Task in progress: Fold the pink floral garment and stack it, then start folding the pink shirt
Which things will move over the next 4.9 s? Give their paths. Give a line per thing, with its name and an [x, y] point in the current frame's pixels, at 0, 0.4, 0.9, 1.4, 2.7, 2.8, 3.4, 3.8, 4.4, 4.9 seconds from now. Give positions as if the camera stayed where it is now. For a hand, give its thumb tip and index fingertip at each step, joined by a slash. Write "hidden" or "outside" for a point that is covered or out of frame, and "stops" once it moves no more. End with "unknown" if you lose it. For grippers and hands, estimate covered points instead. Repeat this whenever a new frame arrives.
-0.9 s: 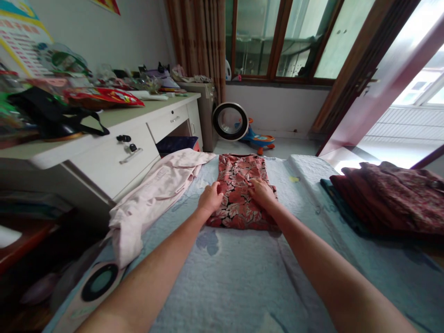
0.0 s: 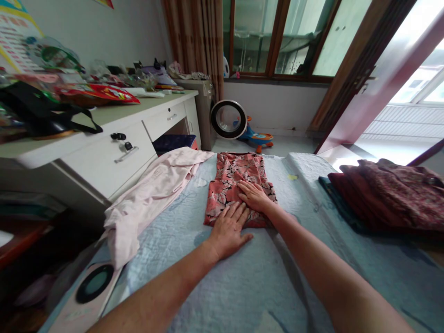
left hand: [255, 236]/[251, 210] [253, 232]/[249, 209] [256, 225]/[253, 206] [234, 233]/[238, 209] [227, 225]/[237, 210] [237, 228]/[244, 211] [240, 230]/[247, 215] [219, 225]/[231, 211] [217, 218]/[228, 211] [214, 217]/[223, 207]
right hand: [240, 193]/[236, 185] [248, 188]/[245, 178] [264, 184]/[265, 185] [253, 205]/[248, 199] [263, 225]/[250, 207] [261, 228]/[248, 206] [253, 229]/[251, 207] [272, 224]/[258, 210] [273, 222]/[261, 208] [275, 218]/[266, 206]

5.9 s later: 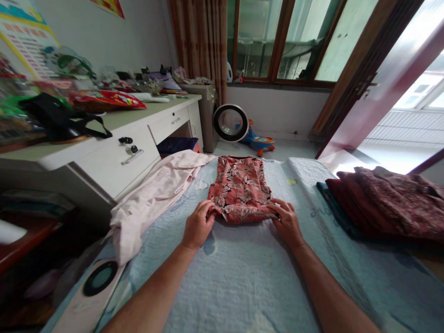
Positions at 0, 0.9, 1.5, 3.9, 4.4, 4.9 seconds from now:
pink floral garment: [241, 190] [241, 190] [242, 188] [241, 170] stops
left hand: [212, 212]/[216, 207] [212, 214]/[216, 204] [212, 213]/[215, 201] [227, 162]/[224, 161] unknown
right hand: [272, 213]/[265, 207] [270, 215]/[266, 204] [271, 212]/[267, 208] [258, 166]/[261, 162] [255, 165]/[256, 165] [254, 164]/[255, 164]

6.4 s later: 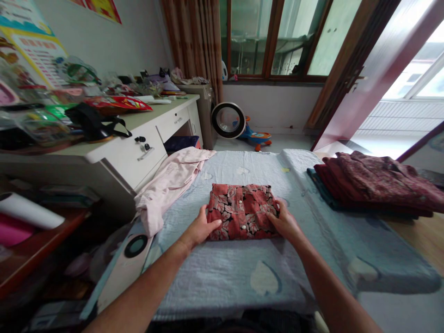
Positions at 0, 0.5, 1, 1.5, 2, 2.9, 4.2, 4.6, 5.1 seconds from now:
left hand: [220, 219]/[211, 204] [216, 229]/[212, 212] [233, 210]/[237, 196] [228, 202]/[230, 194] [220, 192]/[222, 193] [219, 190]/[217, 182] [231, 201]/[230, 188] [238, 235]/[237, 216] [220, 207]/[216, 195]
right hand: [268, 212]/[272, 201] [272, 216]/[272, 206] [240, 207]/[234, 196] [248, 196]/[245, 189] [261, 190]/[258, 189] [258, 187]/[259, 181] [254, 197]/[255, 186] [245, 218]/[247, 205] [262, 201]/[263, 191]

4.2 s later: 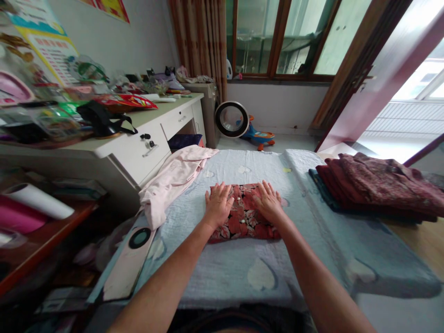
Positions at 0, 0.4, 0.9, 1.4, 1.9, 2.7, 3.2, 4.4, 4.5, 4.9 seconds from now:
pink floral garment: [243, 212] [242, 211] [242, 211] [243, 211] [244, 212] [253, 187] [249, 216] stops
left hand: [231, 199]/[230, 186] [237, 231]/[237, 213] [220, 204]/[217, 192] [224, 193]/[220, 189] [225, 195]/[226, 192] [224, 190]/[228, 184] [221, 244]/[234, 233] [237, 216]/[239, 213] [240, 219]/[243, 217] [243, 225]/[250, 219]
right hand: [254, 196]/[256, 185] [245, 215]/[247, 203] [262, 199]/[264, 190] [258, 195]/[261, 195] [259, 193]/[258, 192] [277, 191]/[277, 183] [291, 234]/[281, 227] [256, 227]/[249, 223] [257, 227]/[249, 222] [258, 226]/[250, 227]

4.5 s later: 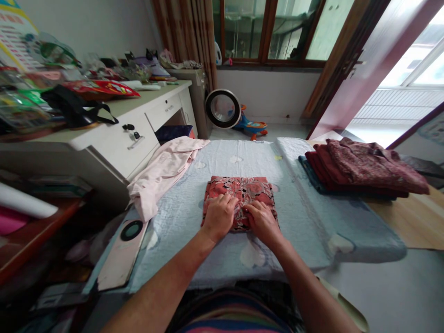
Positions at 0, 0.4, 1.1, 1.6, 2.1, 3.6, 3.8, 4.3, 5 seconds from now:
left hand: [232, 207]/[235, 205] [235, 212]/[242, 206] [241, 222]/[243, 203] [255, 233]/[261, 216] [249, 227]/[262, 221] [233, 190]/[230, 178] [238, 196]/[235, 182] [238, 198]/[235, 183] [215, 197]/[211, 192]
right hand: [248, 213]/[241, 209] [249, 212]/[242, 213] [264, 199]/[258, 194] [278, 216]/[270, 211] [274, 210]/[273, 209] [248, 186]/[246, 181] [244, 193]/[241, 183] [242, 196]/[244, 182] [263, 199]/[268, 201]

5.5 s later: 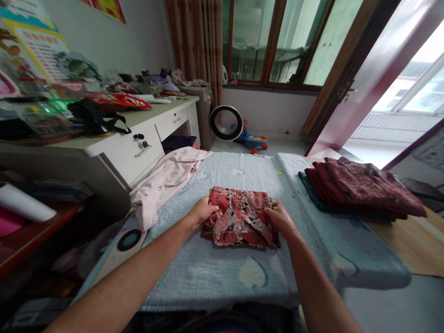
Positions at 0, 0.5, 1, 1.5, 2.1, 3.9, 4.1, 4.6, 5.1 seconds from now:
left hand: [220, 209]/[221, 205] [218, 210]/[221, 198] [220, 193]/[228, 186] [203, 190]/[196, 188] [223, 232]/[222, 228] unknown
right hand: [265, 210]/[267, 204] [268, 214]/[260, 203] [258, 237]/[257, 219] [270, 211]/[267, 206] [233, 187]/[227, 182] [262, 209]/[262, 210] [258, 203]/[259, 206] [252, 202]/[253, 205] unknown

